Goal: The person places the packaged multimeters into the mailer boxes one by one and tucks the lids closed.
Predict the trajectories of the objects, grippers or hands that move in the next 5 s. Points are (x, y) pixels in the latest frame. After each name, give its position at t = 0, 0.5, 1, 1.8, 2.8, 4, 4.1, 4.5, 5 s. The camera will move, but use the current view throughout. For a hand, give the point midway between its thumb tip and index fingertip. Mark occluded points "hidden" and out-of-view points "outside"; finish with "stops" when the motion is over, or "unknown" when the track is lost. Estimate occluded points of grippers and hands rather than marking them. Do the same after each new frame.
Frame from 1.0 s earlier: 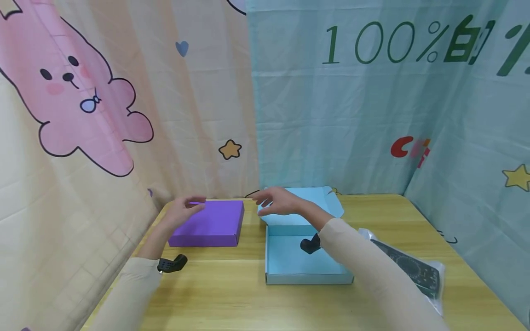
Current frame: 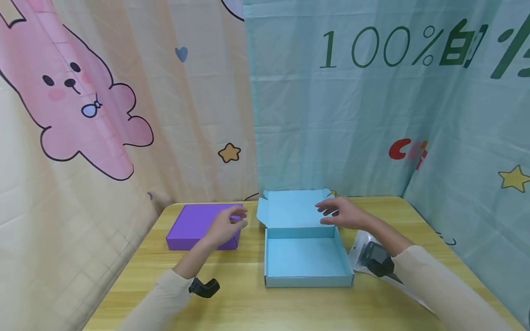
multimeter in plastic bag: (388, 267) (388, 267) (388, 267) (399, 269) (380, 237) (315, 251) (312, 251) (307, 253) (305, 256)
left hand: (245, 218) (260, 245) (264, 256) stops
right hand: (316, 215) (351, 225) (374, 244) (383, 263) (363, 232) (300, 247) (298, 249) (292, 252) (291, 257)

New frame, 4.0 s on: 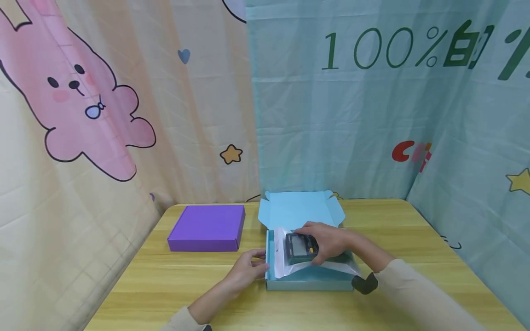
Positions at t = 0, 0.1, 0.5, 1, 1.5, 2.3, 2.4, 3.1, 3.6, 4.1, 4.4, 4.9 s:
multimeter in plastic bag: (316, 254) (313, 254) (308, 256) stops
left hand: (267, 261) (267, 261) (267, 261) (267, 260) (266, 260) (263, 231) (261, 226) (252, 213) (259, 213) (259, 214) (259, 213) (262, 211)
right hand: (301, 250) (298, 252) (293, 255) (292, 260) (293, 259) (313, 227) (316, 222) (332, 206) (341, 204) stops

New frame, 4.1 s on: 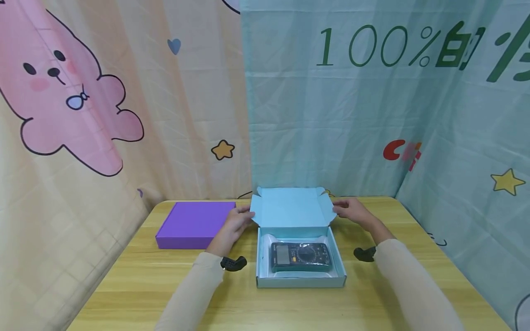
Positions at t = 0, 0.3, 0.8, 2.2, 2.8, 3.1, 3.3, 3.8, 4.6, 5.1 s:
light blue mailer box: (296, 238) (297, 237) (297, 234) (298, 231) (298, 231) (299, 233) (300, 237) (301, 248) (300, 253) (300, 255)
left hand: (251, 212) (251, 210) (254, 208) (258, 210) (260, 216) (261, 218) (262, 224) (261, 232) (258, 235) (249, 227)
right hand: (332, 207) (332, 206) (331, 204) (328, 209) (328, 212) (327, 215) (328, 219) (329, 229) (337, 229) (347, 228)

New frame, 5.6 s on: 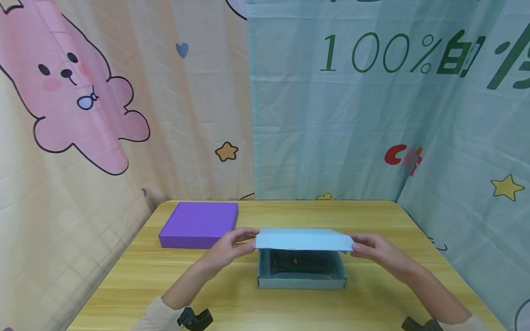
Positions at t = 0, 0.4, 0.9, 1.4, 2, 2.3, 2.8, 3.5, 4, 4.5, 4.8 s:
left hand: (255, 239) (255, 252) (257, 261) (257, 269) (257, 272) (257, 274) (255, 280) (256, 289) (257, 288) stops
right hand: (347, 242) (346, 254) (345, 261) (341, 268) (325, 267) (311, 267) (307, 277) (307, 277) (306, 277) (305, 274) (306, 269)

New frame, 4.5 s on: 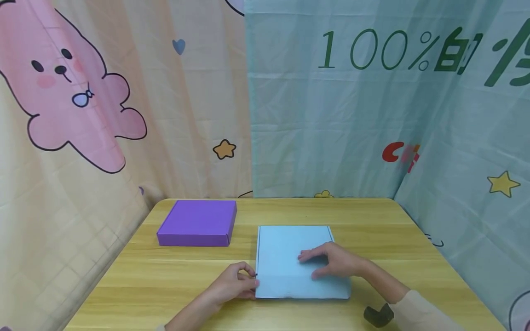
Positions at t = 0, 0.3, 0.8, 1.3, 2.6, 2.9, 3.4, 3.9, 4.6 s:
left hand: (256, 284) (255, 282) (256, 270) (275, 265) (277, 273) (276, 272) (258, 264) (257, 272) (257, 273)
right hand: (304, 271) (304, 266) (328, 262) (345, 272) (342, 280) (338, 281) stops

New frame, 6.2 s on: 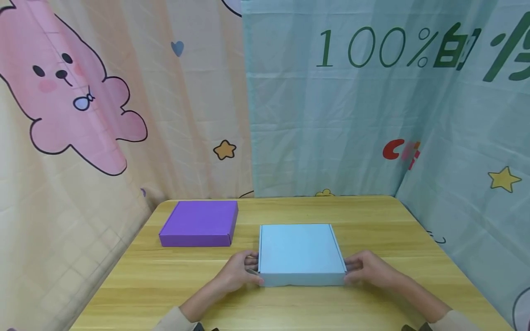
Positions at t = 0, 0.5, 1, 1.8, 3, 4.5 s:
light blue mailer box: (301, 255) (305, 248) (307, 242) (311, 231) (310, 228) hidden
left hand: (260, 272) (265, 264) (269, 255) (274, 244) (278, 235) unknown
right hand: (340, 273) (342, 266) (345, 259) (346, 246) (345, 241) unknown

